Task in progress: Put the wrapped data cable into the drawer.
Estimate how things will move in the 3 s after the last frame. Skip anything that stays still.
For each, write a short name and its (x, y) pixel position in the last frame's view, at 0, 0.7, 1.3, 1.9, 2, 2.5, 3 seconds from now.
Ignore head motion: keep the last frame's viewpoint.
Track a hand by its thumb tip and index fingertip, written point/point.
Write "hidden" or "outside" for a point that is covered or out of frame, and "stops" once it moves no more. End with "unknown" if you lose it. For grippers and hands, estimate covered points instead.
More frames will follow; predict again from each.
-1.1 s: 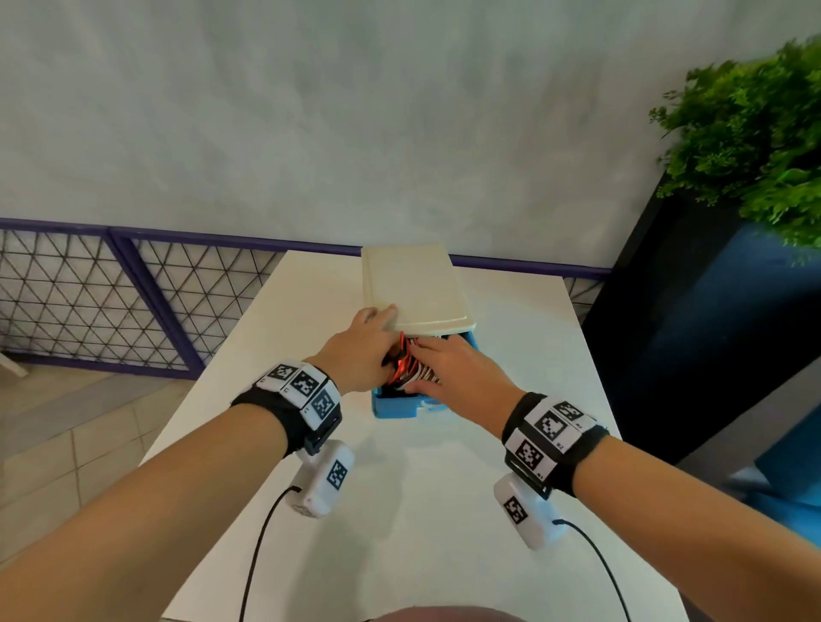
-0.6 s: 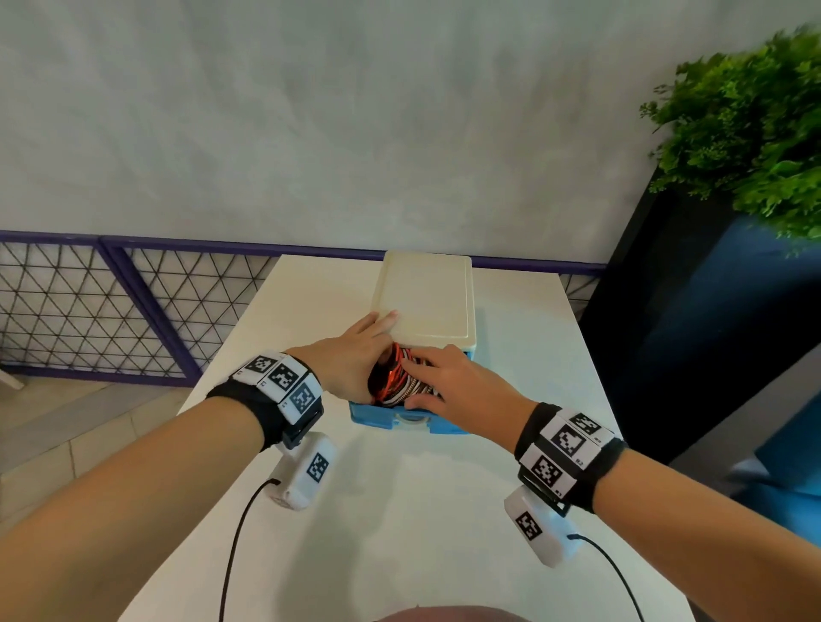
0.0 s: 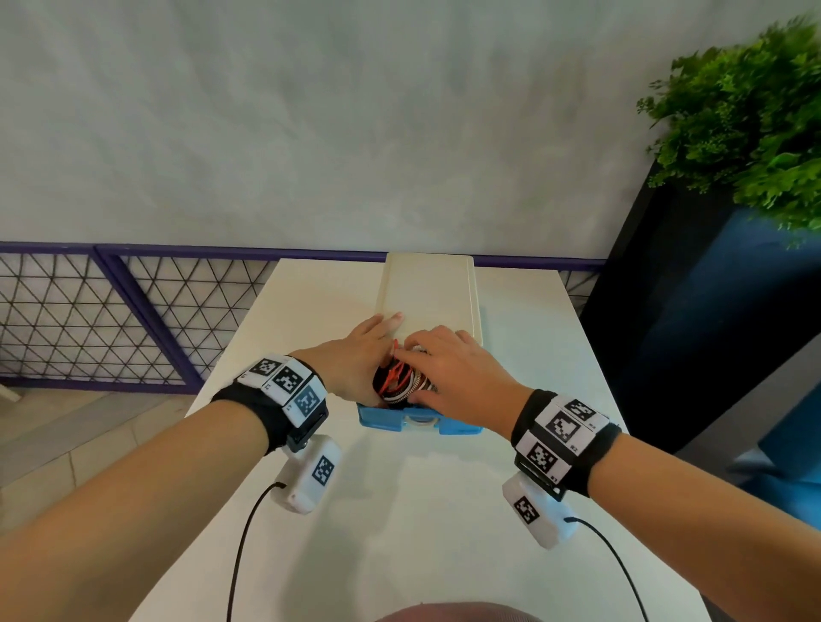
coiled red, black and white data cables: (400, 380) (400, 380) (403, 381) (416, 380) (415, 380) (425, 357) hidden
blue plastic top drawer: (418, 419) (421, 418) (418, 421) (418, 416) (416, 415) (422, 377) (425, 359)
left hand: (392, 406)/(403, 350) (397, 400)/(386, 364) (394, 414)/(398, 357) (397, 415)/(392, 363) (400, 411)/(394, 356) (400, 363)/(410, 329) (400, 342)/(407, 329)
right hand: (411, 397)/(397, 355) (406, 378)/(403, 377) (399, 413)/(402, 373) (423, 420)/(405, 354) (421, 416)/(409, 357) (450, 383)/(443, 331) (460, 344)/(446, 336)

